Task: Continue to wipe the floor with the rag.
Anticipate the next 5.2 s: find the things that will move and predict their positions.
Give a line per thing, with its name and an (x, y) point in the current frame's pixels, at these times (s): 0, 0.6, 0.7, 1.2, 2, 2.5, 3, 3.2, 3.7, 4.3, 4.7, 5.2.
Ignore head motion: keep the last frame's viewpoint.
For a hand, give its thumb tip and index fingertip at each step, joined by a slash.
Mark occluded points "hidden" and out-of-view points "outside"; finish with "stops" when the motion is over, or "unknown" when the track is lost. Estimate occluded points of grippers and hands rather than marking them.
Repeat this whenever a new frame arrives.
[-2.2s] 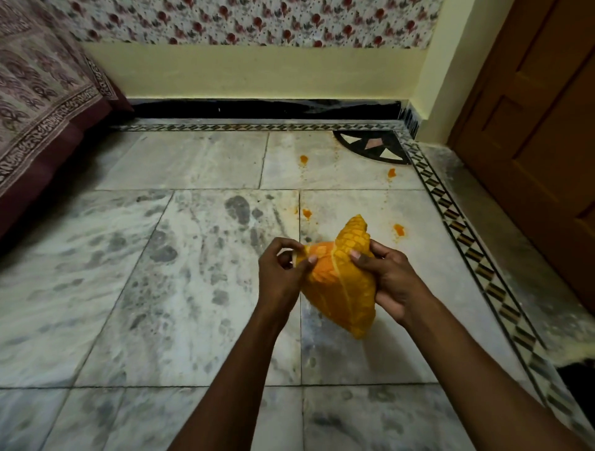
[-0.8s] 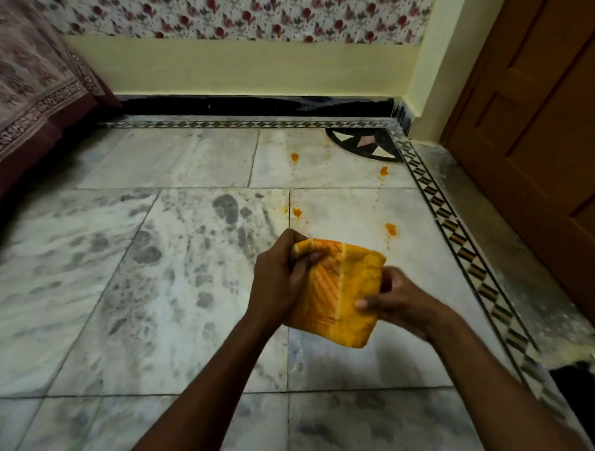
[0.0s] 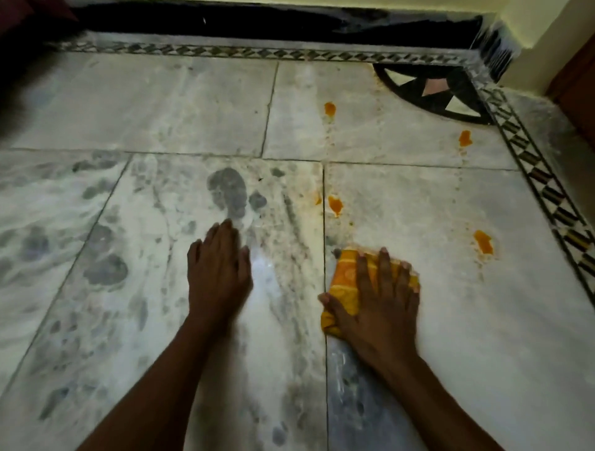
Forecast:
yellow-orange rag: (364, 288) (357, 221) (346, 191) (336, 186) (371, 263) (369, 215) (367, 164) (295, 156) (302, 141) (315, 135) (276, 127) (316, 102)
left hand: (242, 250)/(230, 230) (237, 245)/(234, 232) (237, 245)/(234, 232) (236, 246)/(233, 227) (239, 227)/(230, 207) (246, 168)/(243, 151) (244, 171)/(240, 150) (245, 171)/(241, 151) stops
right hand: (327, 292)/(361, 253) (335, 223)/(355, 198) (318, 188)/(344, 170) (308, 191)/(326, 166) (353, 277)/(351, 239) (344, 226)/(356, 196) (348, 165)/(367, 148) (281, 166)/(282, 143) (286, 154)/(287, 129) (299, 146)/(303, 124) (264, 137)/(263, 119) (295, 107)/(302, 91)

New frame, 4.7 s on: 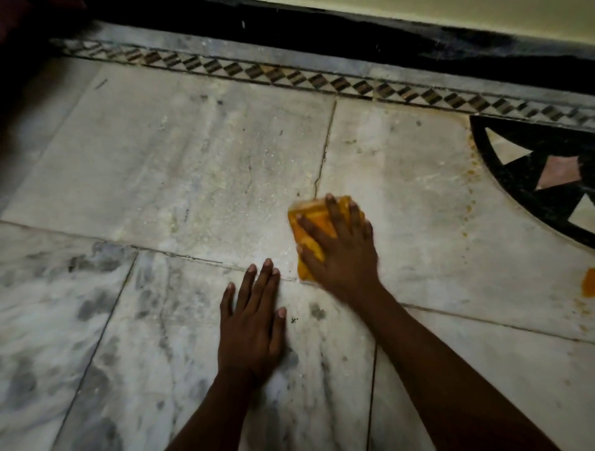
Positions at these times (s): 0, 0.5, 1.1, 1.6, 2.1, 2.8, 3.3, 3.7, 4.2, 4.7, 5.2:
yellow-orange rag: (324, 234) (382, 193) (352, 175) (357, 149) (355, 131) (372, 141) (441, 147) (447, 194) (461, 181) (475, 169) (501, 186)
left hand: (280, 310)/(276, 269) (280, 310)/(274, 269) (291, 212)/(284, 174) (298, 191)/(292, 164) (299, 191)/(291, 162) (298, 189)/(290, 162) (299, 189)/(292, 162) (339, 202)/(335, 172) (389, 205)/(387, 172) stops
right hand: (305, 250)/(307, 217) (352, 195)/(365, 169) (326, 184)/(331, 159) (336, 156)/(342, 134) (337, 134)/(344, 114) (360, 150)/(358, 127) (425, 146)/(432, 128) (432, 203)/(431, 177) (447, 189)/(446, 165) (453, 171)/(473, 148) (479, 186)/(497, 171)

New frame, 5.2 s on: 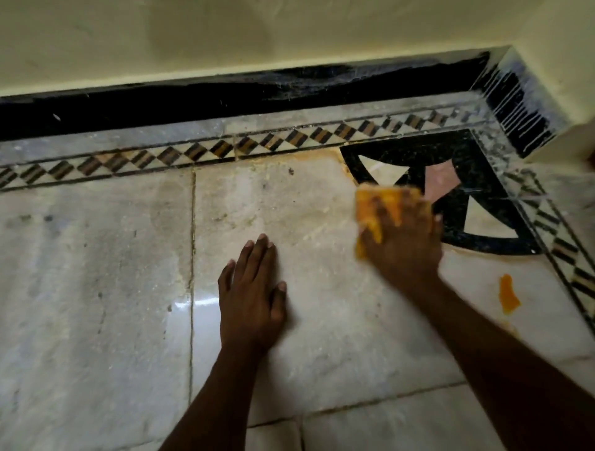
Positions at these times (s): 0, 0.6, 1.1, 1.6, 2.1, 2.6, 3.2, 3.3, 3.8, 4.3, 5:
yellow-orange rag: (390, 218) (468, 205) (469, 237) (512, 243) (541, 285) (520, 321) (504, 391) (460, 397) (481, 416) (487, 449) outside
left hand: (281, 283)/(270, 243) (282, 286)/(272, 245) (279, 295)/(271, 254) (333, 339)/(316, 297) (333, 340)/(316, 297) (334, 340)/(318, 297) (335, 340)/(318, 296) (336, 342)/(320, 297) (341, 367)/(334, 318) (353, 424)/(339, 369) outside
right hand: (369, 227)/(383, 201) (419, 198)/(455, 182) (429, 237)/(460, 213) (477, 252)/(497, 220) (508, 291)/(525, 259) (492, 325)/(504, 292) (467, 398)/(481, 356) (433, 424)/(435, 373) (440, 425)/(443, 375) outside/(447, 406) outside/(533, 420)

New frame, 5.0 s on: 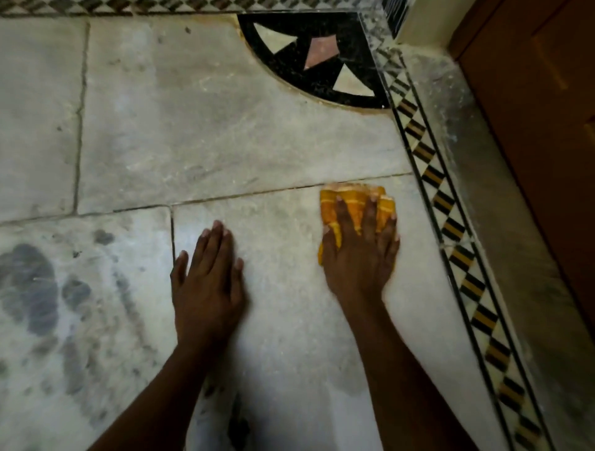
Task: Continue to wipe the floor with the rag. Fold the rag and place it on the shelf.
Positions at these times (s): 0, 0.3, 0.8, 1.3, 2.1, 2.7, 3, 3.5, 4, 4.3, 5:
yellow-orange rag: (357, 223) (349, 229) (355, 259) (396, 333) (292, 323) (237, 383) (357, 385) outside (278, 409) outside hidden
left hand: (233, 264)/(222, 234) (235, 263)/(223, 232) (236, 264)/(225, 232) (256, 350)/(244, 304) (206, 375)/(186, 338) outside/(161, 413) outside/(144, 437) outside outside outside unknown
right hand: (331, 230)/(345, 200) (333, 251)/(330, 220) (340, 280)/(334, 246) (371, 347)/(376, 311) (264, 350)/(266, 311) (208, 426)/(205, 381) (338, 405)/(326, 367) outside outside/(251, 425) outside unknown

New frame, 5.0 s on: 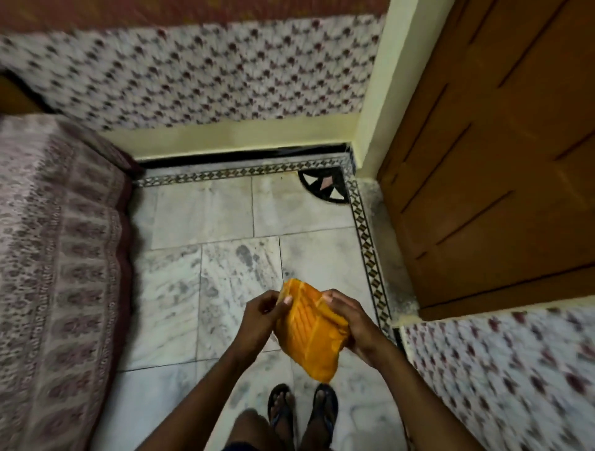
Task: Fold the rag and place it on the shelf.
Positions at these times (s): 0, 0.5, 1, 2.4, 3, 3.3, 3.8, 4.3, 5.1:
yellow-orange rag: (311, 327) (203, 349) (142, 326) (145, 421) outside outside outside outside outside
left hand: (292, 296)/(294, 306) (167, 297)/(169, 292) (74, 273)/(140, 289) (123, 364)/(101, 349) outside outside outside outside outside
right hand: (321, 300)/(315, 305) (225, 363)/(213, 293) (174, 271)/(177, 293) (148, 447)/(199, 343) outside outside outside outside outside

